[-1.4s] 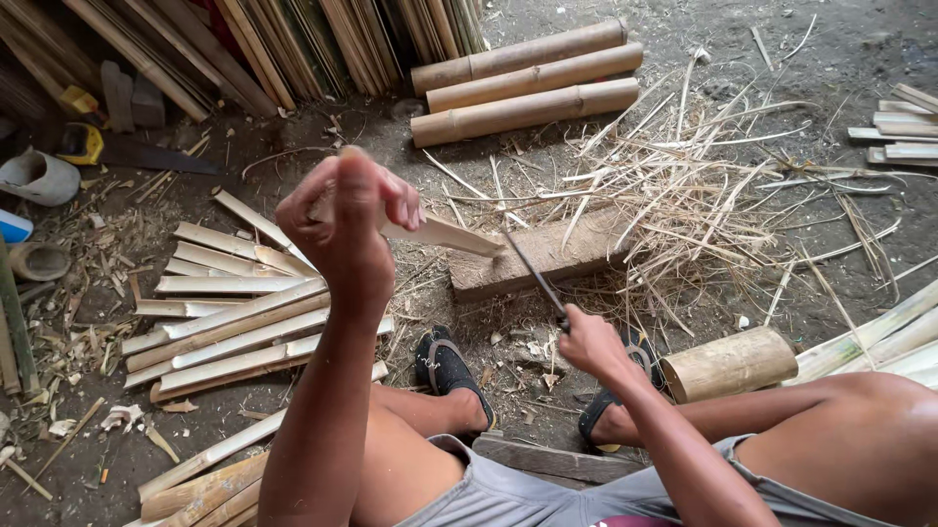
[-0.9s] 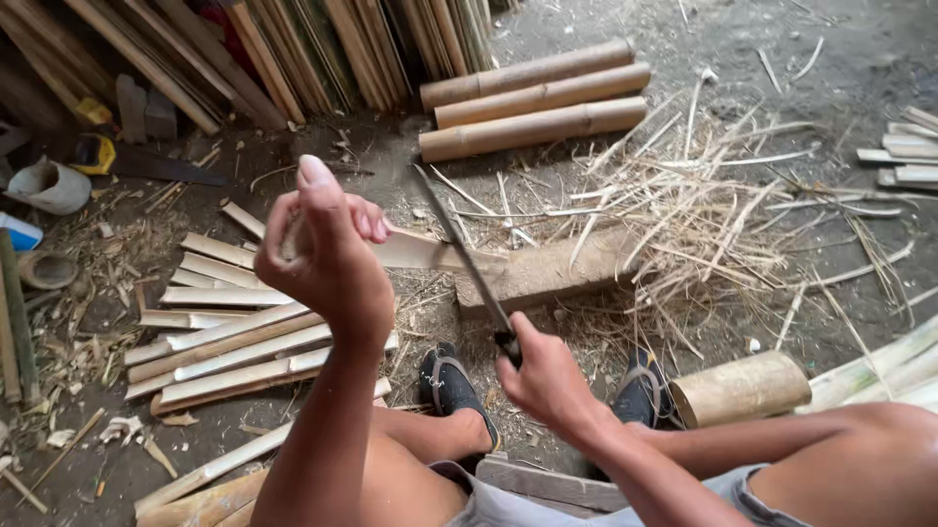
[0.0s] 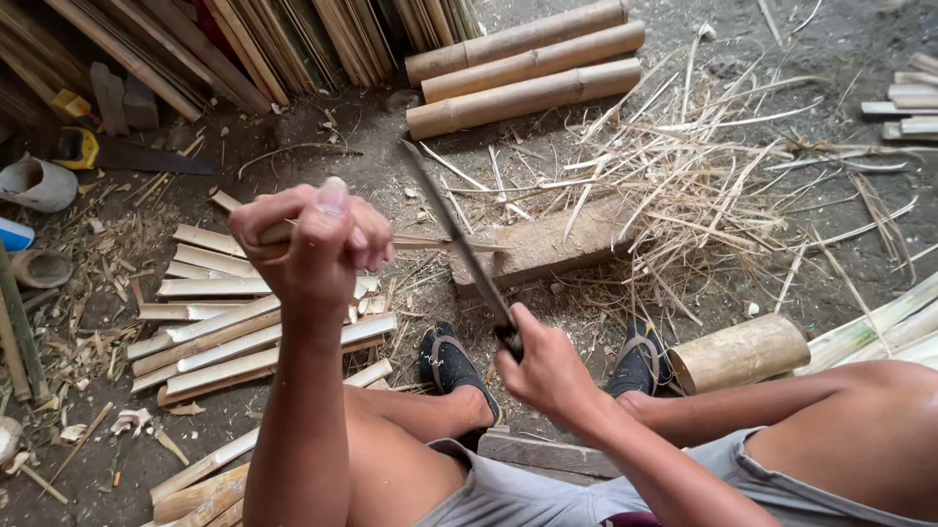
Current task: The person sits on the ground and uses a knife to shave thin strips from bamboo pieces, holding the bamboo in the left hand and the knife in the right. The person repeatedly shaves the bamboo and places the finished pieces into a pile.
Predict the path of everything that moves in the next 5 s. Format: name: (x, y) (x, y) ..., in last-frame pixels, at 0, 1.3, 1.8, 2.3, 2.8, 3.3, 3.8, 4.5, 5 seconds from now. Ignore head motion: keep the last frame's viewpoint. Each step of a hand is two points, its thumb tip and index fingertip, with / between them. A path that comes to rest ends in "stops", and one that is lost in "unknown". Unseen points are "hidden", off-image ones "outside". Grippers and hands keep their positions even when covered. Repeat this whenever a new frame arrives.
long knife with dark handle: (469, 261) (461, 269) (523, 277) (451, 267) (508, 263) (532, 272) (482, 228) (487, 236) (535, 264)
split bamboo slat: (399, 242) (359, 206) (387, 199) (380, 217) (371, 190) (367, 191) (406, 196) (381, 189) (411, 176)
left hand: (329, 188)/(344, 234) (206, 103)/(264, 161) (326, 140)/(311, 148) (322, 147)/(306, 169) (316, 126)/(305, 145) (285, 116)/(285, 137) (350, 128)/(332, 145) (297, 115)/(296, 130) (266, 122)/(332, 108)
right hand: (503, 345)/(514, 333) (484, 313)/(491, 300) (542, 328)/(546, 314) (488, 329)/(499, 319) (522, 316)/(527, 295) (546, 315)/(550, 299) (515, 315)/(513, 305) (525, 311)/(528, 300) (548, 309)/(560, 293)

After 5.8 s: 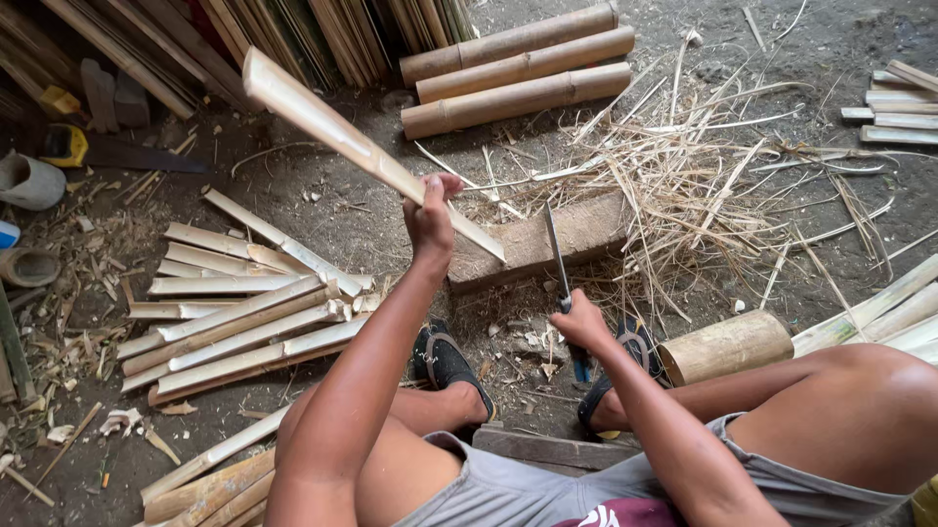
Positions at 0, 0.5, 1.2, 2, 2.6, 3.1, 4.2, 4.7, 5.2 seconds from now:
long knife with dark handle: (560, 268) (445, 255) (485, 250) (431, 265) (481, 256) (487, 259) (479, 249) (487, 251) (510, 253)
split bamboo slat: (378, 164) (359, 222) (341, 215) (343, 213) (332, 222) (341, 215) (320, 210) (345, 210) (349, 206)
left hand: (435, 178)/(453, 179) (219, 171)/(269, 191) (159, 159)/(213, 174) (202, 170)/(245, 200) (159, 157)/(184, 186) (188, 149)/(218, 173) (140, 167)/(231, 181) (241, 130)/(282, 186) (236, 127)/(270, 180)
right hand: (557, 319)/(573, 310) (483, 334)/(499, 323) (502, 298)/(513, 285) (460, 308)/(468, 293) (498, 298)/(509, 285) (513, 308)/(523, 294) (503, 299)/(509, 291) (513, 309)/(523, 299) (525, 303)/(531, 288)

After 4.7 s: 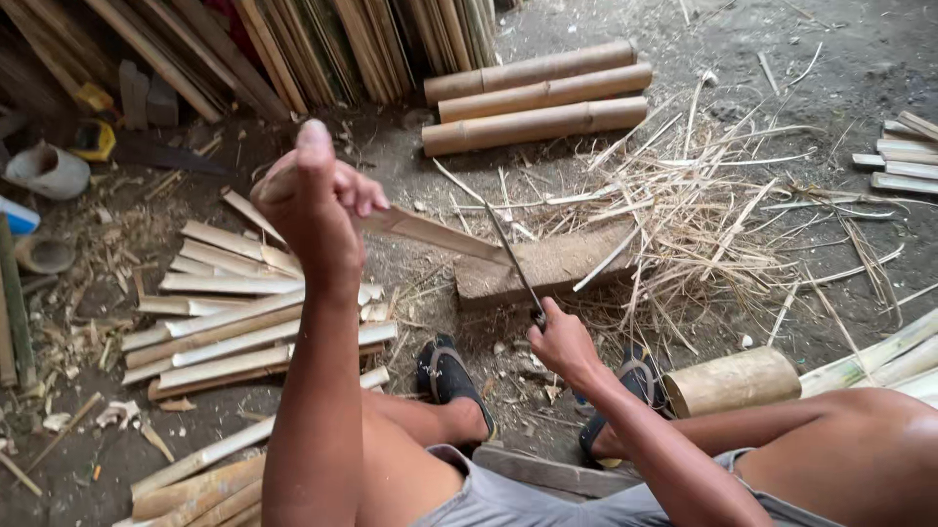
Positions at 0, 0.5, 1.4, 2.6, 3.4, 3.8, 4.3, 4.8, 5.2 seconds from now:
long knife with dark handle: (517, 268) (540, 272) (483, 235) (511, 224) (557, 273) (542, 254) (387, 291) (291, 411) (323, 339)
split bamboo slat: (403, 224) (406, 220) (422, 184) (417, 156) (419, 176) (397, 160) (279, 288) (224, 483) (244, 442)
left hand: (313, 136)/(343, 194) (307, 132)/(333, 188) (378, 127)/(364, 144) (353, 83)/(323, 59) (324, 70)/(293, 80) (458, 175)/(458, 185) (313, 309)/(329, 316) (257, 478)/(243, 495) (350, 362)/(338, 346)
right hand: (539, 329)/(550, 320) (552, 324)/(558, 309) (520, 320)/(525, 319) (551, 302)/(560, 294) (569, 318)/(579, 302) (558, 306)/(563, 299) (439, 335)/(447, 321) (348, 426)/(355, 411) (375, 374)/(385, 362)

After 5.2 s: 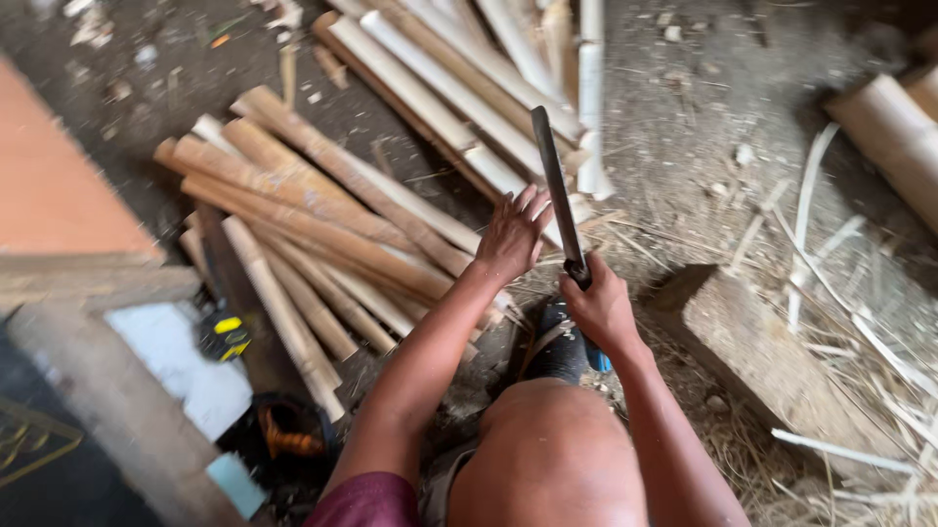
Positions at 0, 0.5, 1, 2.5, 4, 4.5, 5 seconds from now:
long knife with dark handle: (560, 202) (835, 243) outside outside (860, 375) (811, 392) (866, 453)
split bamboo slat with white inner face: (454, 135) (572, 154) outside (888, 288) (822, 227) (823, 254) (813, 229)
left hand: (539, 231)/(544, 207) (722, 226)/(719, 209) outside outside outside outside outside
right hand: (565, 278)/(579, 277) (743, 331)/(748, 328) (870, 493)/(869, 489) outside (803, 418)/(824, 419) (772, 422)/(786, 427) (806, 459)/(811, 463)

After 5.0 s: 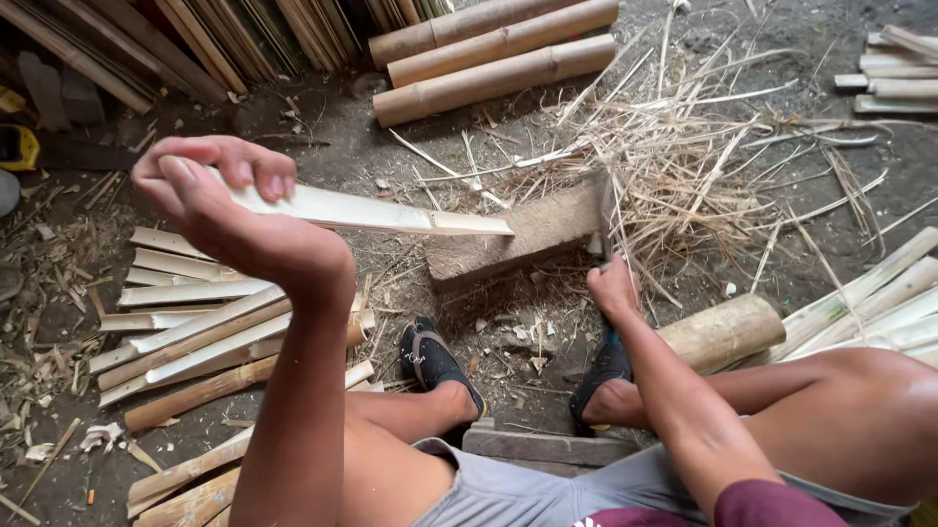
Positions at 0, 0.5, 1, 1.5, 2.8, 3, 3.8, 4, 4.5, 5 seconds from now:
long knife with dark handle: (605, 227) (492, 235) (416, 243) (454, 237) (544, 245) (502, 234) (466, 232) (488, 257) (412, 232) (511, 251)
split bamboo slat with white inner face: (374, 214) (409, 237) (422, 249) (393, 238) (380, 204) (413, 220) (390, 225) (386, 215) (395, 218) (383, 226)
left hand: (175, 168)/(216, 164) (330, 214)/(310, 204) (356, 241)/(328, 239) (320, 205)/(294, 212) (189, 147)/(272, 170) (296, 174)/(348, 217) (227, 165)/(283, 210) (212, 159)/(267, 203) (237, 172)/(303, 209) (214, 177)/(262, 212)
right hand: (594, 268)/(605, 263) (524, 305)/(526, 295) (482, 316)/(492, 302) (491, 302)/(503, 285) (558, 289)/(568, 272) (539, 315)/(546, 297) (520, 307)/(524, 295) (514, 297)/(522, 282) (487, 319)/(499, 306) (524, 300)/(532, 288)

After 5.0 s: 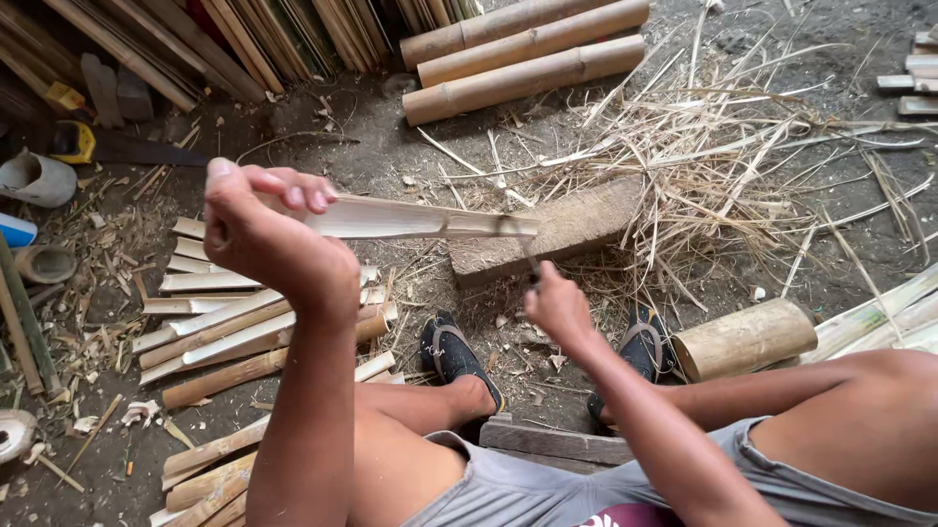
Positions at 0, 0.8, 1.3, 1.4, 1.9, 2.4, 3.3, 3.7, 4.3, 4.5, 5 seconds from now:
long knife with dark handle: (525, 246) (540, 244) (549, 246) (537, 246) (558, 256) (499, 234) (500, 213) (523, 227) (516, 227) (533, 230) (573, 254)
split bamboo slat with white inner face: (396, 220) (394, 214) (401, 210) (395, 213) (404, 188) (407, 185) (439, 185) (416, 176) (411, 171) (405, 172) (479, 174)
left hand: (229, 168)/(276, 204) (244, 145)/(282, 184) (248, 147)/(289, 194) (236, 135)/(276, 181) (323, 132)/(312, 124) (361, 137)/(334, 144) (413, 135)/(367, 141) (371, 108)/(335, 122) (351, 98)/(321, 115) (335, 100)/(312, 120) (359, 123)/(431, 155)
right hand: (537, 296)/(544, 284) (554, 286)/(566, 278) (554, 295)/(566, 283) (558, 297)/(563, 284) (575, 303)/(580, 303) (526, 306)/(536, 293) (527, 302)/(533, 298) (549, 296)/(547, 279) (539, 293)/(537, 286) (557, 293)/(560, 283) (587, 304)/(598, 298)

